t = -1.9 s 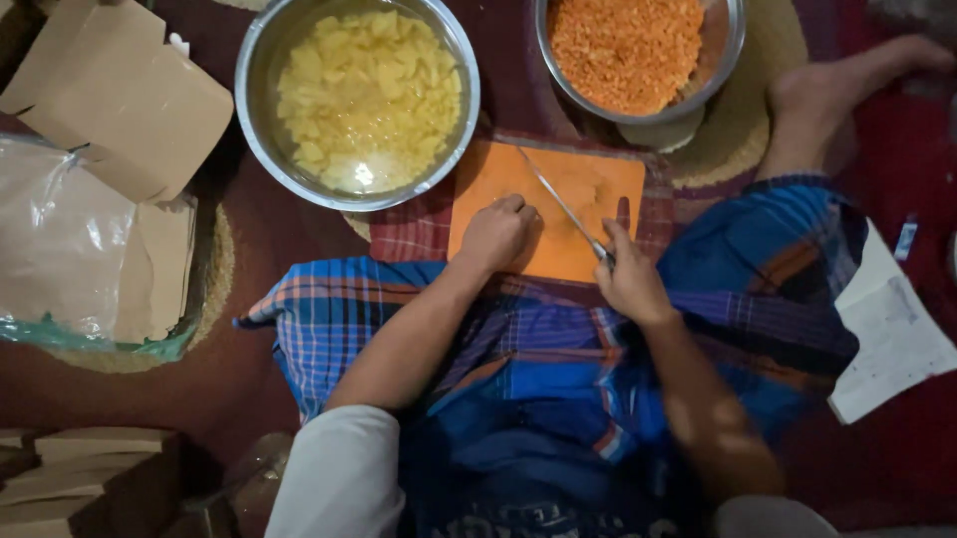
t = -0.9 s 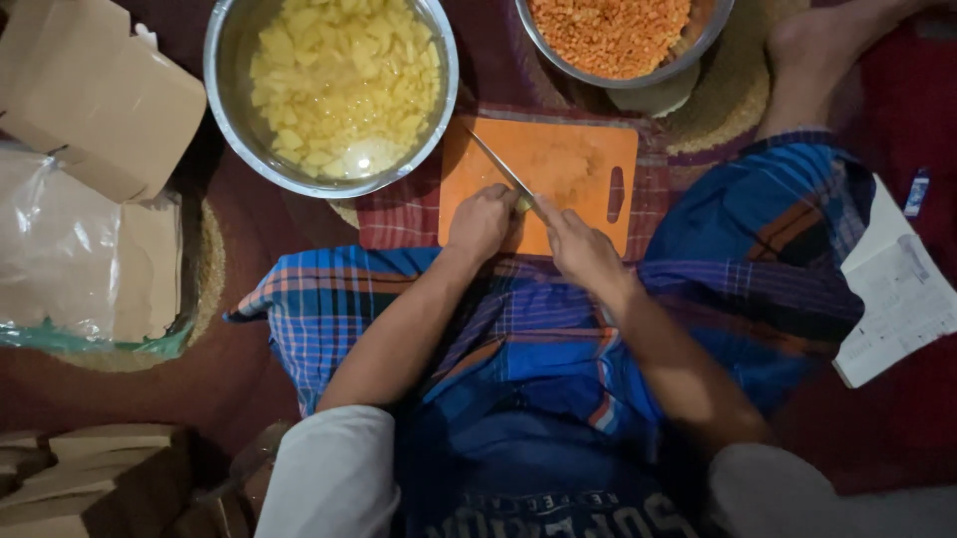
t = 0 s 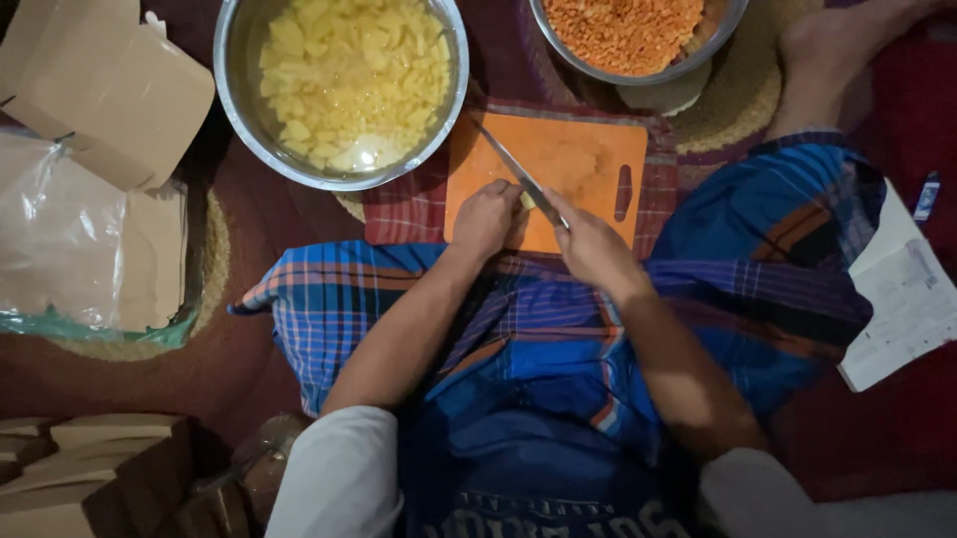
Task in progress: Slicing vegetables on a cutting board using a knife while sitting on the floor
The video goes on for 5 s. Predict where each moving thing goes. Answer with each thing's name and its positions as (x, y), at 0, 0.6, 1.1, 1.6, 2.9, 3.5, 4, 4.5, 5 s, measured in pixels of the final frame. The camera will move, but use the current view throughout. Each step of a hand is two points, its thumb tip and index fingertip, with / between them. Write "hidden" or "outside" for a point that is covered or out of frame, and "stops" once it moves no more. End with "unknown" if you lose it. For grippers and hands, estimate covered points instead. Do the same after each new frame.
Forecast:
kitchen knife with black handle: (535, 193) (527, 189) (540, 185) (567, 201) (537, 198) (533, 201) (533, 197) (546, 190) (545, 210)
left hand: (518, 207)/(518, 202) (516, 209)/(513, 204) (518, 210)/(514, 202) (527, 214)/(533, 200) (528, 222)/(524, 206) (528, 228)/(523, 206) (525, 224)/(522, 209) (523, 222)/(519, 208) (530, 218)/(532, 203)
right hand: (560, 233)/(545, 190) (551, 235)/(538, 191) (553, 224)/(551, 180) (575, 232)/(572, 186) (553, 247)/(547, 198) (550, 245)/(545, 200) (551, 246)/(542, 197) (557, 237)/(554, 185) (556, 236)/(553, 205)

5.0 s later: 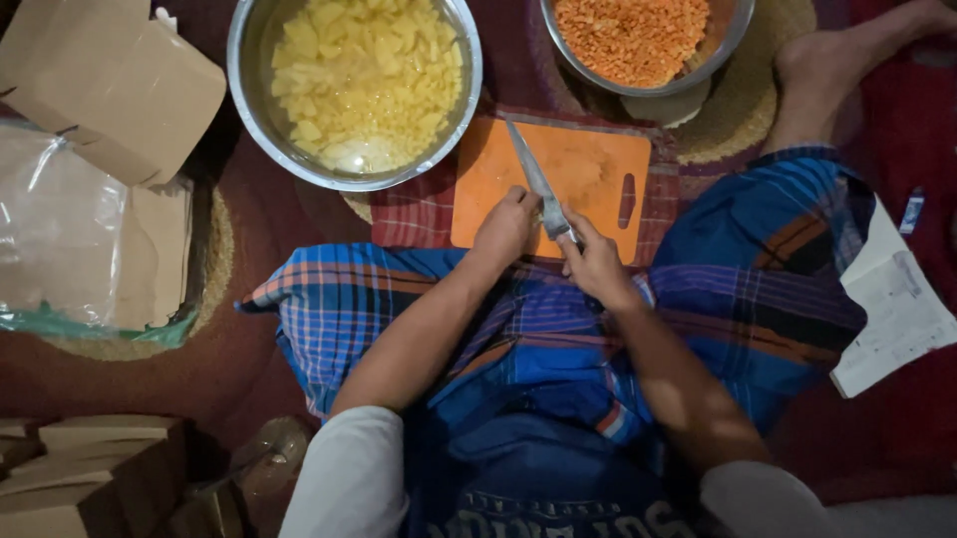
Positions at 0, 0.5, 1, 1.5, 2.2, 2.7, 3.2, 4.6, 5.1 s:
kitchen knife with black handle: (552, 212) (541, 213) (555, 188) (423, 77) (639, 203) (616, 206) (610, 196) (569, 209) (560, 212)
yellow potato piece: (540, 214) (534, 212) (545, 180) hidden hidden hidden hidden hidden hidden
left hand: (535, 221)/(537, 207) (533, 223)/(529, 200) (534, 181)/(538, 162) (439, 101)/(433, 60) (533, 222)/(535, 209) (491, 155)/(486, 148) (431, 118)/(436, 116) (536, 223)/(532, 212) (539, 219)/(542, 208)
right hand: (562, 238)/(560, 208) (551, 240)/(547, 210) (558, 217)/(559, 187) (455, 106)/(442, 71) (652, 230)/(650, 184) (628, 239)/(629, 199) (625, 227)/(629, 190) (576, 250)/(579, 210) (572, 249)/(566, 208)

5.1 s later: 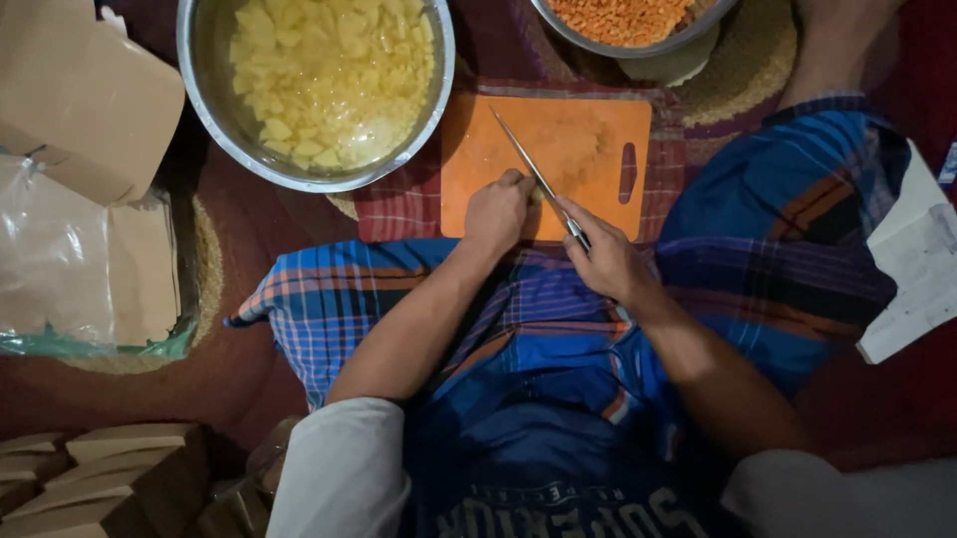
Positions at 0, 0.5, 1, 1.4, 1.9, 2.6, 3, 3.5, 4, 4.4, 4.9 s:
kitchen knife with black handle: (552, 200) (543, 188) (544, 199) (554, 182) (554, 203) (548, 198) (546, 188) (539, 202) (567, 198) (551, 206) (533, 178)
yellow potato piece: (535, 193) (531, 194) (532, 197) (537, 190) (536, 201) (534, 199) (534, 195) (529, 201) (538, 197) (543, 199) (527, 171)
left hand: (532, 206)/(535, 193) (533, 210)/(530, 198) (531, 211)/(527, 198) (531, 212)/(528, 194) (538, 211)/(530, 197) (533, 213)/(528, 201) (532, 215)/(528, 197) (528, 215)/(525, 203) (528, 211)/(532, 196) (538, 212)/(539, 186) (529, 186)/(526, 149)
right hand: (567, 239)/(557, 196) (556, 220)/(546, 184) (557, 233)/(550, 199) (564, 214)/(560, 181) (566, 238)/(557, 199) (562, 232)/(553, 193) (560, 229)/(551, 186) (552, 241)/(543, 198) (576, 232)/(571, 188) (566, 236)/(556, 197) (546, 219)/(545, 176)

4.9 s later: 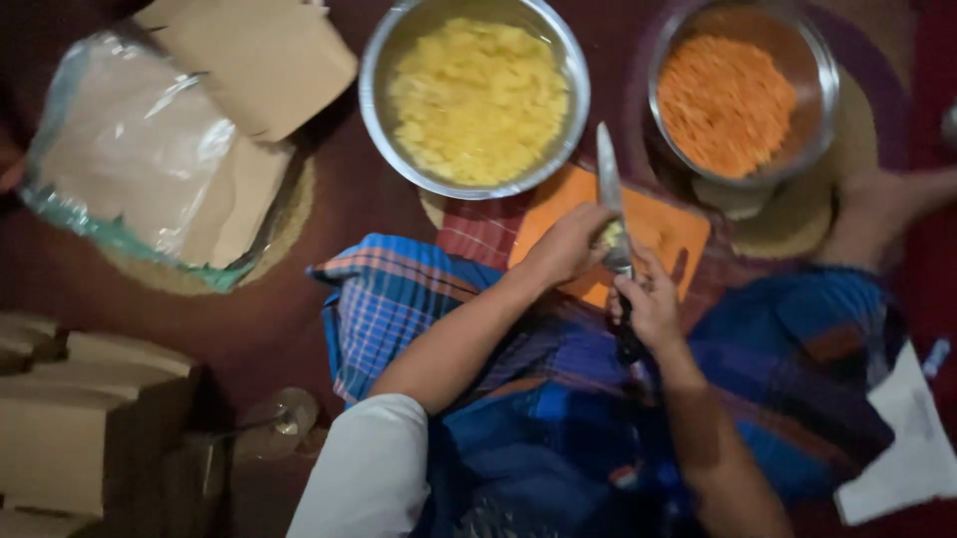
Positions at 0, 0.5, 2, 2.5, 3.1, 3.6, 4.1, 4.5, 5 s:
kitchen knife with black handle: (615, 242) (532, 132) (636, 264) stops
yellow potato piece: (610, 235) (515, 110) hidden hidden hidden hidden hidden hidden hidden
left hand: (605, 248)/(614, 217) (526, 129)/(538, 117) (510, 150)/(499, 149) (508, 150)/(495, 150) (498, 151)/(490, 155) (498, 153)/(491, 159) (491, 157)/(483, 155) (489, 151)/(478, 128) (471, 149)/(465, 147)
right hand: (615, 278)/(624, 244) (538, 162)/(537, 116) (727, 379)/(745, 346) (947, 507)/outside outside outside outside (865, 456)/(854, 448) (865, 442)/(893, 437)

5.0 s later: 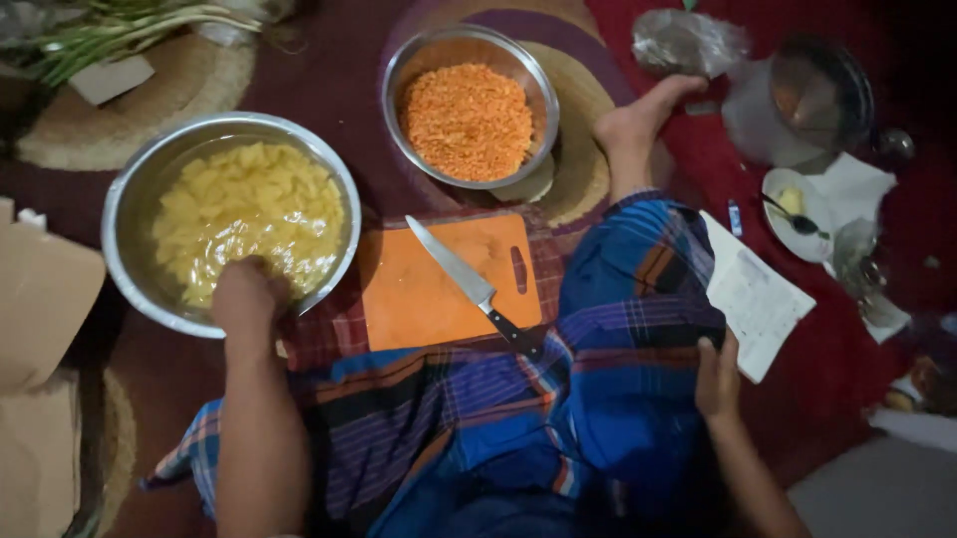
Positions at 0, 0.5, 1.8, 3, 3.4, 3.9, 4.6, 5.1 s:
kitchen knife with black handle: (476, 288) (476, 288) (476, 288) (469, 285) (464, 281) (451, 296) (429, 286) (426, 296)
left hand: (266, 271)/(262, 272) (248, 259)/(246, 260) (249, 262)/(243, 245) (422, 296)/(431, 287) (424, 292)/(431, 292) (421, 295)/(420, 296) stops
right hand: (708, 330)/(725, 312) (698, 334)/(721, 308) (660, 382)/(678, 348) (482, 320)/(490, 285) (479, 316)/(477, 276) (467, 325)/(456, 290) (449, 313)/(430, 284) (446, 325)/(426, 291)

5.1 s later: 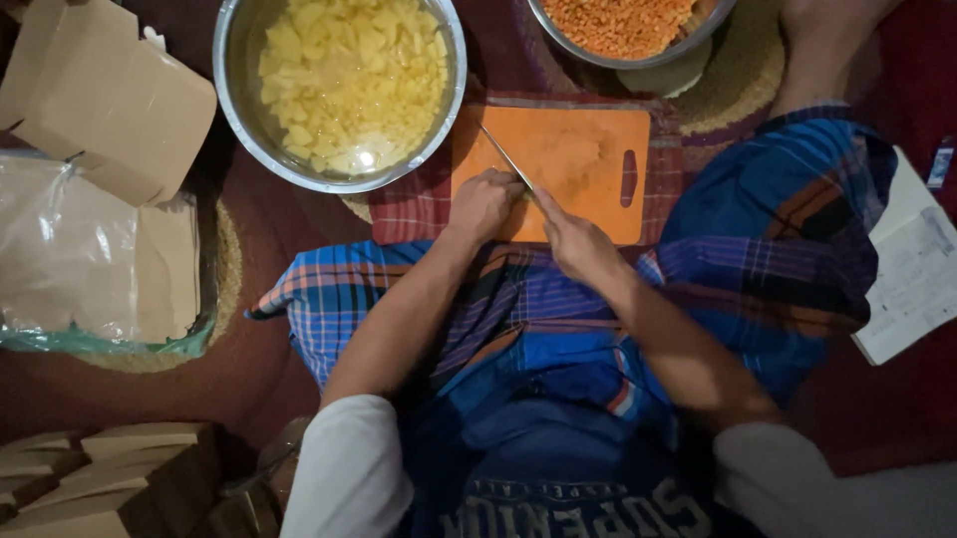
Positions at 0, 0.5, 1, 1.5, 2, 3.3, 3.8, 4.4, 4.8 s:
left hand: (519, 197)/(525, 196) (515, 191)/(512, 192) (515, 196)/(518, 185) (530, 213)/(522, 188) (519, 213)/(515, 190) (519, 220)/(515, 199) (518, 221)/(513, 206) (516, 207)/(514, 206) (513, 210)/(515, 205)
right hand: (549, 230)/(534, 188) (546, 231)/(530, 183) (554, 219)/(547, 169) (560, 234)/(554, 184) (550, 234)/(542, 191) (531, 220)/(518, 169) (528, 223)/(517, 172) (528, 228)/(520, 178) (528, 242)/(520, 191)

